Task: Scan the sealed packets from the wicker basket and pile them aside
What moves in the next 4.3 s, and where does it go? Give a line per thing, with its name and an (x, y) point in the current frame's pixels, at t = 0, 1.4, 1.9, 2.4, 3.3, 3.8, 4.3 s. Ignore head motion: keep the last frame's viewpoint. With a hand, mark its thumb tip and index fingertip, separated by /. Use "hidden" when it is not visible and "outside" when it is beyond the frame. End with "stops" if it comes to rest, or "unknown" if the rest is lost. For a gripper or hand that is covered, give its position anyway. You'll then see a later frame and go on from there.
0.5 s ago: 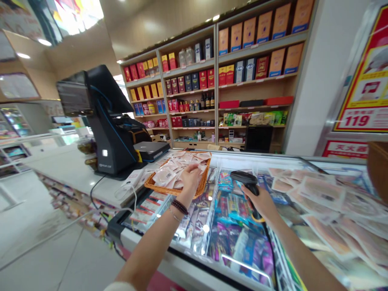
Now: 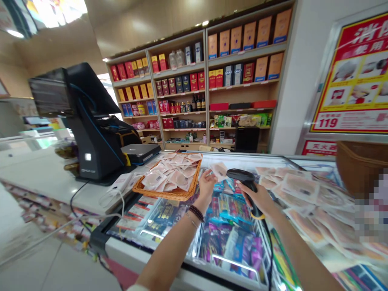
black handheld barcode scanner: (242, 178) (294, 182) (373, 197) (308, 187) (237, 176) stops
sealed translucent packet: (218, 171) hidden (293, 176) (267, 172) stops
right hand: (237, 184)/(245, 194) (284, 187)/(293, 201) (353, 199)/(368, 219) unknown

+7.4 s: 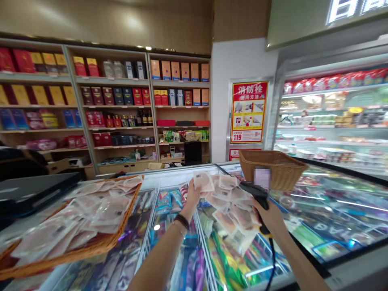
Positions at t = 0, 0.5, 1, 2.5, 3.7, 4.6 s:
black handheld barcode scanner: (255, 192) (244, 191) (187, 189) (179, 199) (209, 190) (258, 192)
sealed translucent packet: (204, 183) (213, 191) (213, 191) (213, 191) (213, 191) hidden
sealed translucent packet: hidden hidden hidden (154, 195) (165, 192) (214, 186)
left hand: (202, 186)/(199, 177) (197, 201)/(203, 200) (124, 203)/(123, 192) (158, 201)/(155, 199) (166, 196)/(161, 193) (208, 191)/(212, 181)
right hand: (250, 198)/(256, 210) (238, 197)/(245, 208) (182, 196)/(188, 204) (175, 207)/(181, 216) (204, 197)/(210, 206) (255, 198)/(260, 209)

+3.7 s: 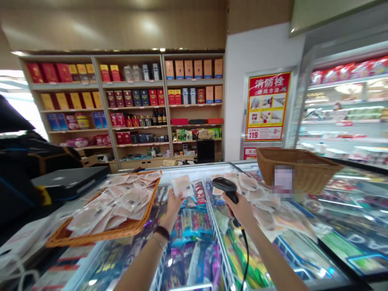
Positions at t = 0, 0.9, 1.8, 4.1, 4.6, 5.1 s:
black handheld barcode scanner: (226, 187) (280, 192) (182, 193) (198, 191) (249, 183) (277, 192)
sealed translucent packet: (182, 187) (231, 184) (218, 189) (218, 189) hidden hidden
sealed translucent packet: hidden hidden (119, 195) (171, 191) (198, 183) (232, 182)
left hand: (182, 191)/(178, 187) (224, 188)/(227, 178) (131, 204)/(125, 196) (173, 197)/(169, 189) (199, 186)/(194, 183) (230, 186)/(232, 178)
right hand: (222, 193)/(227, 202) (276, 197)/(282, 209) (179, 200)/(184, 208) (196, 198)/(203, 207) (245, 189)/(252, 198) (274, 199)/(280, 210)

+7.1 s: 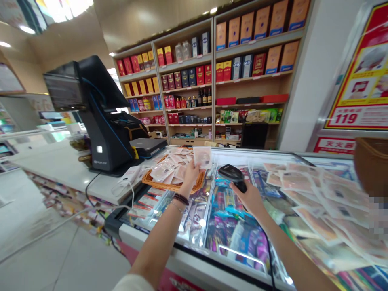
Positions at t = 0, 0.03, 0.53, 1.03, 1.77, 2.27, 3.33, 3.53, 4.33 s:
black handheld barcode scanner: (233, 175) (234, 174) (234, 175) (235, 175) (321, 173) outside (240, 168) (237, 170) (254, 169)
sealed translucent packet: (202, 157) (202, 158) (207, 158) (206, 159) (242, 161) (309, 169) (276, 169) stops
sealed translucent packet: hidden hidden hidden hidden hidden hidden hidden (158, 166) (226, 164)
left hand: (200, 163)/(199, 157) (201, 164)/(200, 158) (205, 166)/(203, 158) (205, 167)/(203, 159) (237, 165)/(233, 161) (293, 176)/(294, 174) unknown
right hand: (230, 183)/(235, 189) (231, 182)/(236, 189) (229, 182)/(236, 192) (230, 182)/(237, 192) (311, 180)/(318, 192) (380, 201)/outside (235, 173)/(240, 182) (233, 176)/(238, 184) (247, 173)/(252, 184)

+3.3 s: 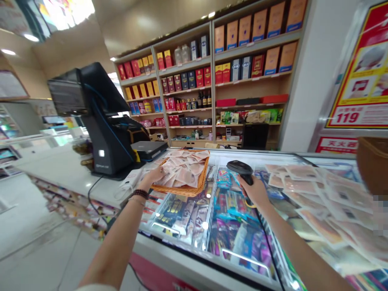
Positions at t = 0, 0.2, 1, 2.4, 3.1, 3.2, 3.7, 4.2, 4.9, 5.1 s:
black handheld barcode scanner: (241, 170) (238, 172) (255, 170) (310, 176) outside (387, 190) (269, 169) (251, 174) (255, 177) (251, 178)
sealed translucent packet: hidden (160, 169) (227, 166) (249, 168) (307, 184) stops
sealed translucent packet: hidden hidden hidden hidden hidden hidden hidden (183, 168) (227, 176) (226, 175)
right hand: (236, 175)/(242, 184) (234, 178)/(239, 186) (248, 175)/(253, 186) (299, 182)/(307, 195) (377, 198)/(387, 216) (367, 195)/(377, 212) (262, 175)/(268, 185) (248, 182)/(253, 188) (250, 184)/(257, 196) (248, 186)/(255, 197)

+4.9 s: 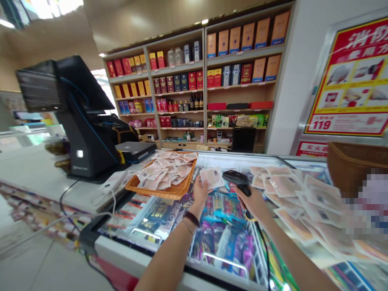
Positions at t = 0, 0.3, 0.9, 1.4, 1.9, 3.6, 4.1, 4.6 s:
black handheld barcode scanner: (238, 179) (235, 180) (260, 175) (355, 193) (324, 190) (234, 175) (239, 177) (230, 184)
sealed translucent packet: (212, 178) (211, 178) (209, 175) (264, 165) (280, 174) hidden hidden hidden
sealed translucent packet: hidden hidden hidden hidden hidden (189, 168) (212, 185) (213, 182)
left hand: (210, 180)/(205, 176) (210, 180)/(204, 176) (209, 176)/(203, 173) (261, 170)/(254, 163) (245, 182)/(248, 175) (196, 167)/(187, 158) (209, 194)/(209, 182) (210, 194)/(204, 177)
right hand: (232, 186)/(240, 197) (231, 188)/(238, 198) (254, 180)/(262, 191) (336, 197)/(349, 213) (310, 195)/(320, 211) (227, 181)/(234, 191) (233, 185)/(240, 195) (227, 191)/(235, 202)

